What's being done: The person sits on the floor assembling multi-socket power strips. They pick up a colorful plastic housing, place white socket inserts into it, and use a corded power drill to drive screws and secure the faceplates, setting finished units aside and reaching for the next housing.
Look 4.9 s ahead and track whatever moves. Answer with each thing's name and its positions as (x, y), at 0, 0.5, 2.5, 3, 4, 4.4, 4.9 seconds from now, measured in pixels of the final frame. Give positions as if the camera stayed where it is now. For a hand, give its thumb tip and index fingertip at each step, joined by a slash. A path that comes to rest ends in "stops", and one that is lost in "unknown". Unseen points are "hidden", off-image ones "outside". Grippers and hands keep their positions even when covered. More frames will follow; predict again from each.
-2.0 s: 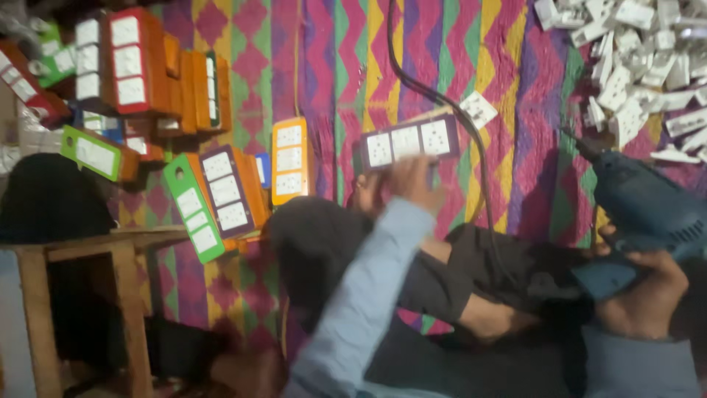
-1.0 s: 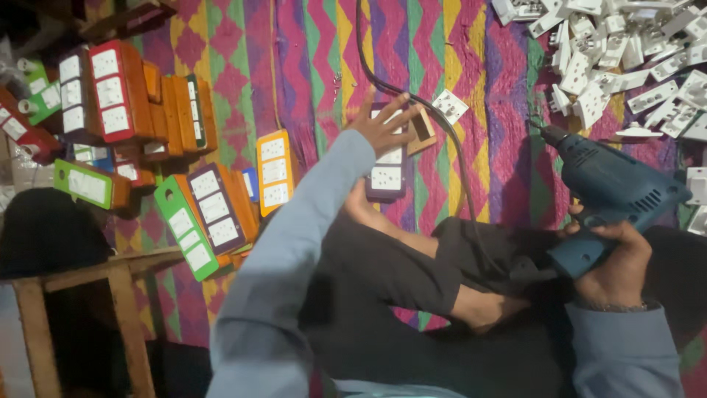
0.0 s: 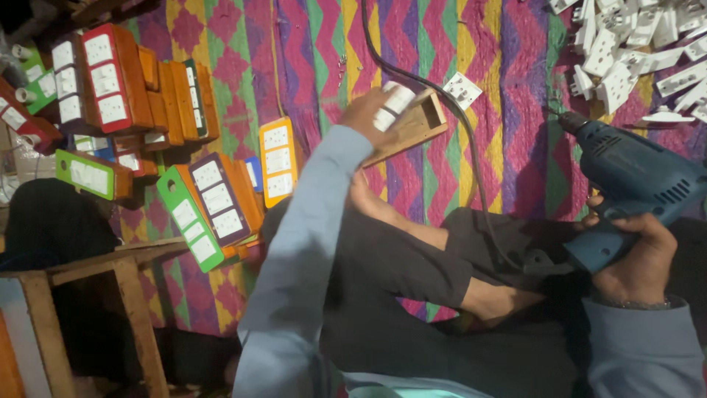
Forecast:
blue corded power drill: (632, 179) (631, 178) (594, 183) (622, 185) (600, 167) hidden hidden
purple three-module power strip: (384, 115) (407, 122) (277, 168) (272, 162) (275, 157) (272, 145) (272, 136)
wooden housing box: (407, 128) (424, 137) hidden hidden hidden hidden hidden
left hand: (395, 134)/(398, 87) (412, 157)/(408, 88) (289, 172)/(258, 155) (290, 178)/(267, 153) (289, 152)/(272, 138) (297, 150)/(276, 123) (296, 132)/(272, 115)
right hand: (622, 224)/(612, 195) (624, 222)/(612, 198) (581, 213)/(559, 198) (615, 222)/(607, 196) (379, 185)/(375, 182) (367, 175)/(362, 176) (362, 171)/(361, 175)

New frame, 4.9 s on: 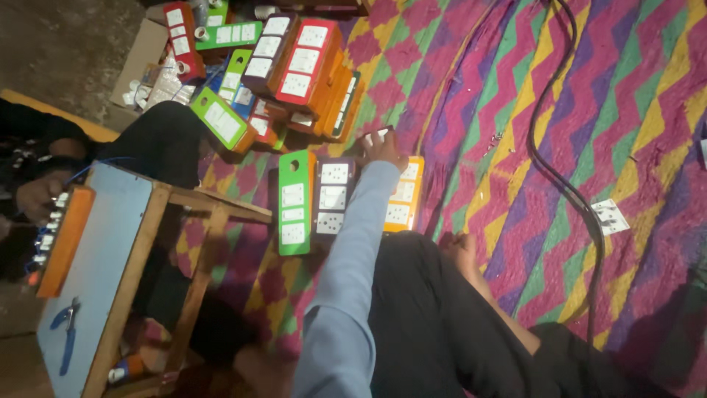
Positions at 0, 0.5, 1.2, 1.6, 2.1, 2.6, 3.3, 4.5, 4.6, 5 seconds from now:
purple three-module power strip: (377, 149) (377, 133) (390, 105) (415, 70) (431, 57) (431, 69) stops
yellow power strip: (403, 192) (403, 192) (403, 192) (403, 192) (403, 192) (403, 192) (403, 192) (403, 192) (398, 156) (401, 156)
purple three-module power strip: (333, 198) (333, 198) (333, 198) (333, 198) (333, 198) (333, 198) (324, 154) (320, 161) stops
left hand: (404, 157)/(388, 131) (397, 147)/(376, 115) (413, 112)/(370, 75) (443, 68)/(397, 40) (453, 60)/(420, 29) (414, 90)/(387, 66) (336, 188)/(304, 149) (423, 178)/(405, 153) (423, 170)/(398, 133) (425, 161)/(387, 111)
right hand: (455, 227)/(451, 230) (462, 210)/(450, 217) (452, 215)/(452, 218) (447, 210)/(447, 211) (460, 206)/(460, 208) (450, 204)/(450, 205) (449, 199)/(446, 199) (449, 191)/(440, 190) (448, 190)/(439, 189) (620, 270)/(598, 261)

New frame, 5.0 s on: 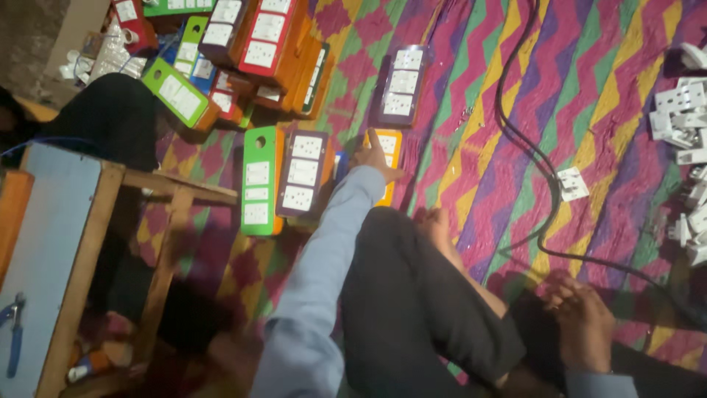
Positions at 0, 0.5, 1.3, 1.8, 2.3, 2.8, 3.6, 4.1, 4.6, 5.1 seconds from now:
yellow power strip: (380, 166) (490, 172) (495, 208) stops
purple three-module power strip: (303, 172) (303, 172) (315, 169) (315, 169) (328, 263) (336, 315) (324, 318) stops
lime green power strip: hidden hidden hidden hidden (314, 186) (314, 186) (374, 157) (428, 144) (421, 150) (421, 150)
left hand: (403, 174)/(366, 126) (487, 191)/(528, 148) (341, 181)/(304, 147) (337, 189)/(294, 144) (341, 279)/(303, 238) (349, 297)/(306, 270) (386, 182)/(351, 131) (431, 171)/(415, 116) (296, 185)/(241, 161) (291, 193)/(243, 173)
right hand: (568, 272)/(551, 264) (572, 283)/(559, 279) (572, 283)/(561, 284) (571, 287)/(560, 286) (573, 291)/(565, 289) (567, 292)/(561, 288) (565, 284)/(555, 281) stops

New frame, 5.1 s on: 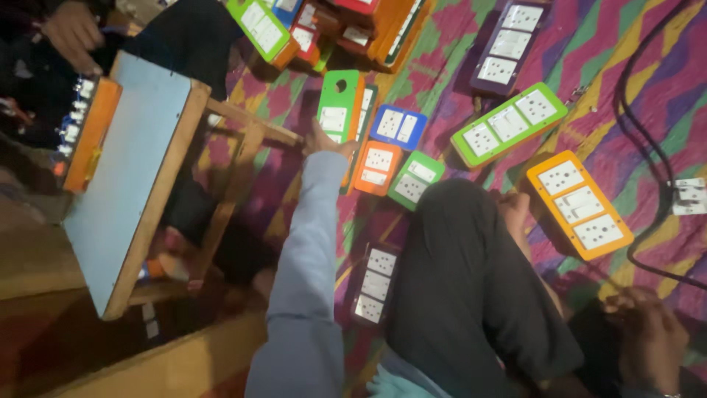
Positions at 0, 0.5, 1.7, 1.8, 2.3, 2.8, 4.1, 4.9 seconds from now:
long bright green power strip with round hole: (334, 119) (600, 250) (630, 296) (631, 296) (627, 287) (625, 283) (620, 281) (565, 251)
lime green power strip: (508, 124) (508, 124) (538, 116) stops
long dark green power strip with round hole: (365, 119) (365, 119) (365, 119) (365, 119) (355, 126) (352, 127) (340, 140) (336, 152)
left hand: (356, 145)/(311, 116) (548, 273)/(596, 205) (548, 137)/(506, 104) (514, 111)/(486, 96) (370, 148)/(332, 121) (366, 151)/(345, 126) (358, 157)/(325, 131) (508, 284)/(551, 226)
right hand: (641, 298)/(627, 298) (682, 323)/(661, 303) (690, 337)/outside (683, 334)/(699, 317) (526, 214)/(538, 195) (495, 194)/(507, 175) (489, 197)/(507, 175) (532, 223)/(556, 195)

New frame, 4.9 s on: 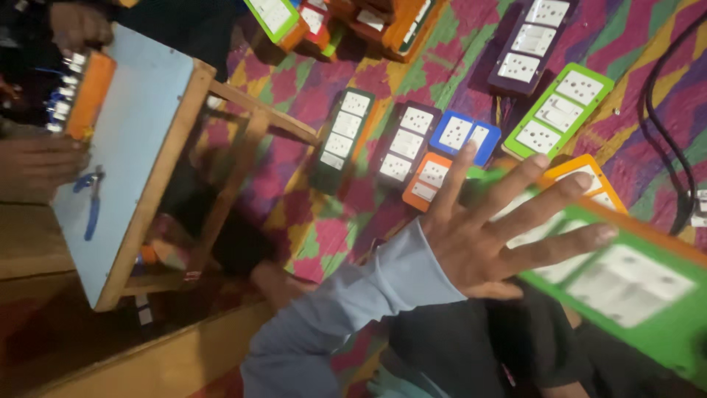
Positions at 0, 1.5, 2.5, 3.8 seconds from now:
long bright green power strip with round hole: (597, 263) (358, 181) (393, 138) (383, 169)
purple three-module power strip: (405, 144) (403, 136) (563, 81) (411, 246)
left hand: (534, 297)/(608, 243) (364, 204)/(334, 177) (406, 164)/(367, 136) (427, 254)/(409, 200)
right hand: (550, 228)/(574, 198) (400, 126)/(414, 93) (575, 99)/(575, 93) (484, 285)/(486, 252)

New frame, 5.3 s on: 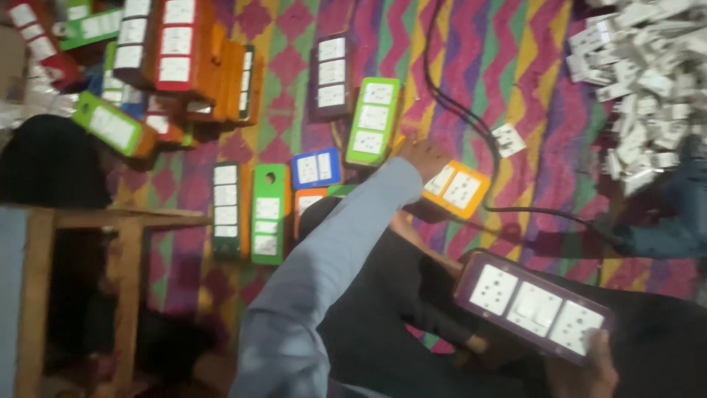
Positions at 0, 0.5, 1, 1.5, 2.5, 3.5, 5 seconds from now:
yellow power strip: (440, 178) (217, 150) (206, 182) (191, 166) (145, 200) stops
lime green power strip: (373, 119) (373, 119) (373, 119) (373, 119) (229, 177) (233, 234) (235, 237)
purple three-module power strip: (535, 308) (539, 292) (533, 291) (524, 292) (524, 281) (528, 285) (189, 205)
left hand: (435, 170)/(449, 153) (257, 155)/(237, 153) (227, 206)/(215, 166) (245, 188)/(237, 137) (242, 166)/(170, 164) (224, 211)/(192, 240) (220, 215)/(170, 208)
right hand: (608, 333)/(580, 313) (399, 175)/(392, 177) (399, 177)/(395, 179) (396, 179)/(393, 182) (394, 171)/(390, 176) (388, 168)/(383, 173) (492, 272)/(487, 267)

